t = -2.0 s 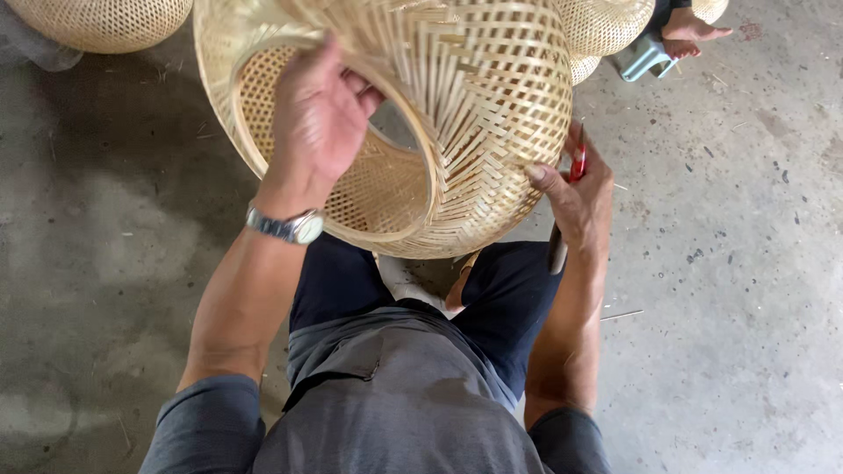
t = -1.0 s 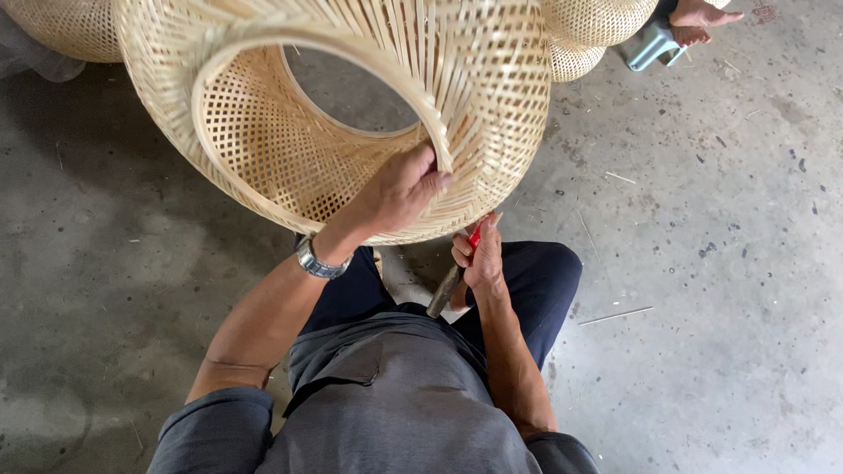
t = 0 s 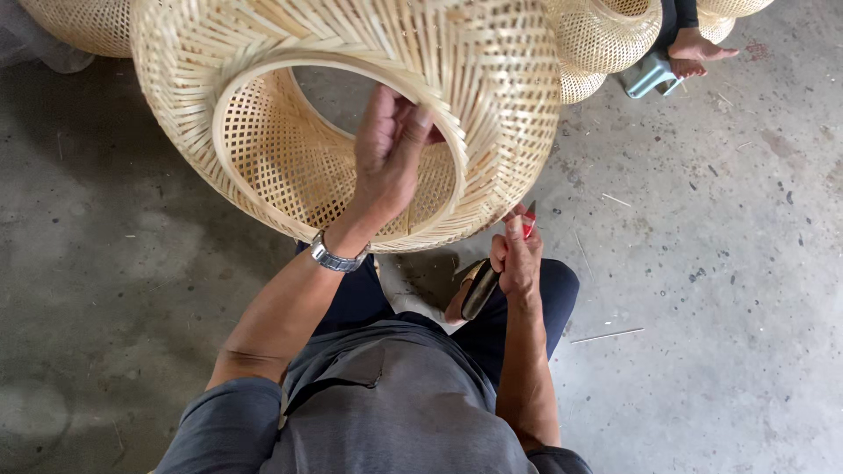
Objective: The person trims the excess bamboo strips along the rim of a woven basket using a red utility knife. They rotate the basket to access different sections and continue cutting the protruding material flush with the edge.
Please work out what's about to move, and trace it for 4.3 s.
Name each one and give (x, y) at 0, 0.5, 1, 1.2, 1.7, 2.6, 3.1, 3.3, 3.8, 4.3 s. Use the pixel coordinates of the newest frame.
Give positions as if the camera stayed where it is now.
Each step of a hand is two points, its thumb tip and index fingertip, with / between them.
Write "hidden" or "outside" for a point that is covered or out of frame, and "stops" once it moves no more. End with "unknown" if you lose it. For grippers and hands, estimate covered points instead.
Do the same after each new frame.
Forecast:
wide woven bamboo basket: (345, 99) (345, 102) (355, 97) (360, 97) (365, 106) (378, 113) (378, 110) (379, 103) (488, 83) (416, 123)
red utility knife: (515, 241) (485, 252) (478, 272) (491, 275) (501, 185) (540, 207) (636, 190) (601, 217) (465, 257) hidden
left hand: (422, 112)/(430, 77) (461, 139)/(464, 123) (467, 140)/(472, 114) (472, 149)/(478, 128) (487, 193)/(494, 191) (499, 205)/(503, 168) (508, 195)/(510, 183) (503, 182)/(510, 172) (467, 25)/(482, 30) (299, 122)/(334, 114)
right hand: (518, 220)/(509, 205) (482, 226)/(479, 223) (489, 243)/(473, 237) (528, 245)/(500, 245) (478, 183)/(520, 116) (476, 154)/(467, 107) (654, 106)/(704, 71) (638, 165)/(614, 177) (473, 213)/(432, 226) (552, 194)/(511, 174)

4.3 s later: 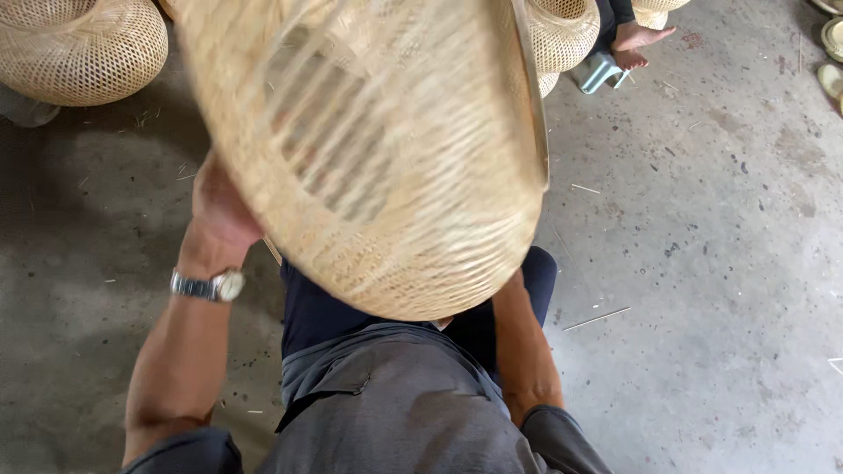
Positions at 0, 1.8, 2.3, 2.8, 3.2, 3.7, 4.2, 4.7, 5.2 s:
wide woven bamboo basket: (369, 138) (349, 207) (335, 206) (315, 206) (305, 199) (291, 193) (309, 176) (349, 172) (273, 76)
red utility knife: hidden (472, 130) (482, 163) (493, 196) (502, 224) (481, 238) (436, 223) (455, 231) (484, 307)
left hand: (249, 147)/(282, 136) (225, 230)/(252, 224) (230, 217)/(226, 191) (376, 267)/(340, 258) (367, 275)/(333, 262) (374, 300)/(344, 291) (388, 298)/(366, 252) (343, 53)/(362, 48) (331, 47)/(347, 27)
right hand: (512, 190)/(472, 177) (457, 128)/(468, 128) unknown

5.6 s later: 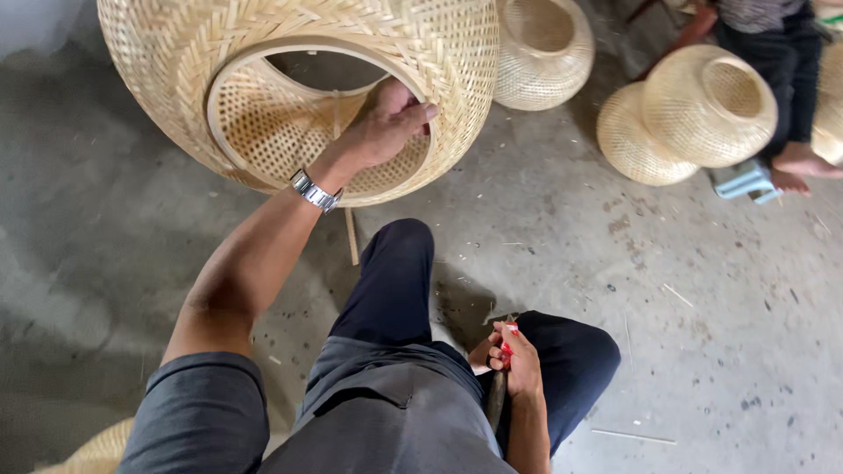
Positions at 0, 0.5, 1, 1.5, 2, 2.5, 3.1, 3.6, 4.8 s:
wide woven bamboo basket: (300, 72) (242, 122) (253, 129) (273, 143) (264, 235) (232, 289) (208, 298) (183, 341) (163, 302)
red utility knife: (504, 361) (502, 354) (505, 349) (513, 347) (517, 355) (508, 345) (510, 333) (527, 332) (580, 341)
left hand: (435, 106)/(437, 104) (376, 149)/(378, 149) (381, 160)/(375, 156) (368, 170)/(363, 170) (284, 207)/(286, 214) (207, 242)/(208, 245) (260, 307)/(237, 307) (224, 358)/(207, 355) (409, 326)/(413, 304)
right hand: (507, 326)/(496, 324) (501, 322)/(490, 322) (503, 320)/(493, 319) (508, 315)/(497, 317) (504, 318)/(493, 319) (490, 308)/(481, 312) (497, 302)/(489, 307) (518, 296)/(509, 298) (565, 343)/(568, 337)

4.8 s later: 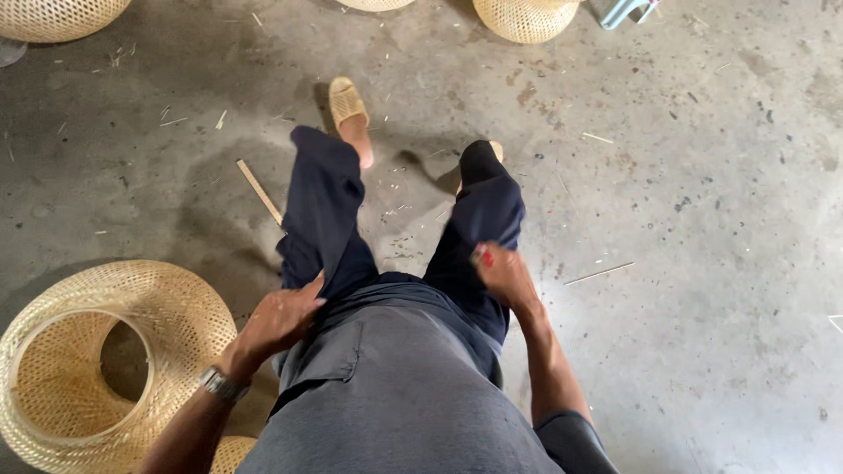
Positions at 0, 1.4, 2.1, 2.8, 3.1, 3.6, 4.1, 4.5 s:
round woven bamboo basket: (375, 4) (375, 4) (375, 4) outside outside (427, 172) (405, 175) (392, 183)
red utility knife: (486, 259) (411, 109) outside outside (403, 3) (420, 162) (476, 103) (491, 137)
left hand: (319, 299)/(317, 277) (358, 137)/(350, 128) (369, 140)/(366, 111) (373, 143)/(367, 118) (376, 139)/(372, 116) (382, 125)/(372, 110) (342, 97)/(334, 76) (359, 149)/(354, 124)
right hand: (472, 266)/(475, 259) (410, 130)/(418, 129) outside outside outside (423, 140)/(425, 150) (480, 135)/(487, 115) (455, 149)/(461, 145)

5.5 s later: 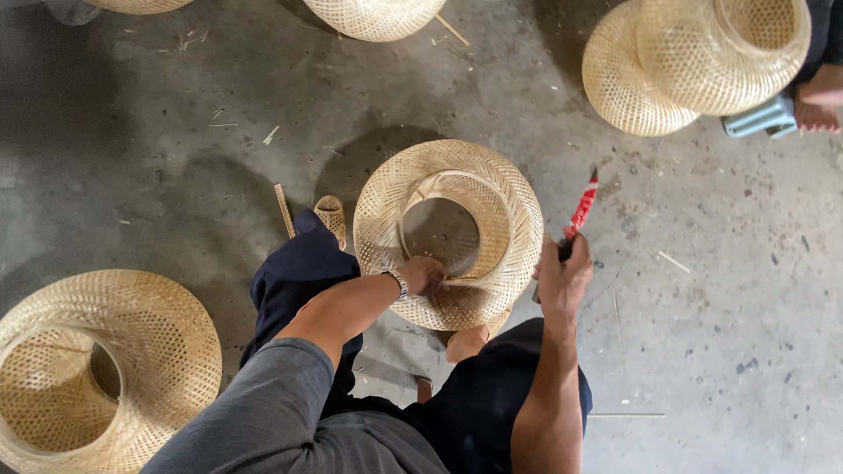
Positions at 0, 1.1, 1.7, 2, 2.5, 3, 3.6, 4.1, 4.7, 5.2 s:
round woven bamboo basket: (448, 234) (344, 133) (239, 102) (252, 133) (237, 125) (222, 128) (244, 142) (269, 161) (270, 161) (259, 155)
red utility knife: (576, 224) (508, 282) (469, 270) (462, 256) (455, 253) (449, 263) (447, 276) (447, 296) stops
left hand: (447, 281)/(443, 280) (347, 132)/(364, 150) (200, 113)/(240, 125) (239, 115)/(262, 103) (258, 127)/(274, 108) (317, 166)/(281, 133) (326, 185)/(295, 147) (321, 227)/(265, 159) (313, 222)/(247, 162) (301, 214)/(285, 182)
right hand: (549, 240)/(555, 234) (507, 280)/(508, 266) (445, 260)/(463, 209) (445, 247)/(449, 243) (434, 244)/(437, 238) (421, 258)/(431, 237) (419, 274)/(425, 265) (413, 293)/(421, 280) stops

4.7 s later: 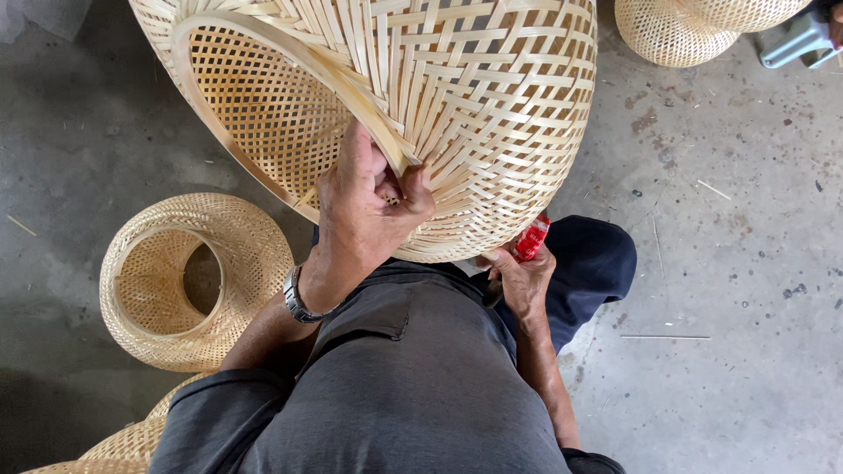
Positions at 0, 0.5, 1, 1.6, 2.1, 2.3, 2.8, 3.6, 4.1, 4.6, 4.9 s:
round woven bamboo basket: (369, 108) (360, 101) (348, 92) (337, 86) (326, 88) (327, 87) (323, 87) (395, 95) (362, 80) (326, 81) (333, 85)
red utility knife: (526, 248) (524, 252) (523, 246) (534, 228) (521, 230) (518, 229) (522, 227) (593, 215) (537, 224) (568, 206) (559, 184)
left hand: (421, 164)/(372, 99) (421, 152)/(402, 120) (444, 145)/(426, 114) (460, 157)/(441, 124) (458, 161)/(437, 132) (460, 161)/(440, 131) (466, 163)/(446, 136) (405, 15)/outside (422, 12)/outside (366, 13)/outside (431, 77)/(446, 47)
right hand: (489, 248)/(495, 238) (488, 249)/(496, 234) (493, 242)/(499, 231) (527, 227)/(510, 229) (532, 222)/(493, 236) (533, 219)/(491, 239) (534, 219)/(493, 227) (553, 204)/(569, 192) (545, 208)/(530, 185) (554, 193)/(576, 169) (517, 182)/(564, 124)

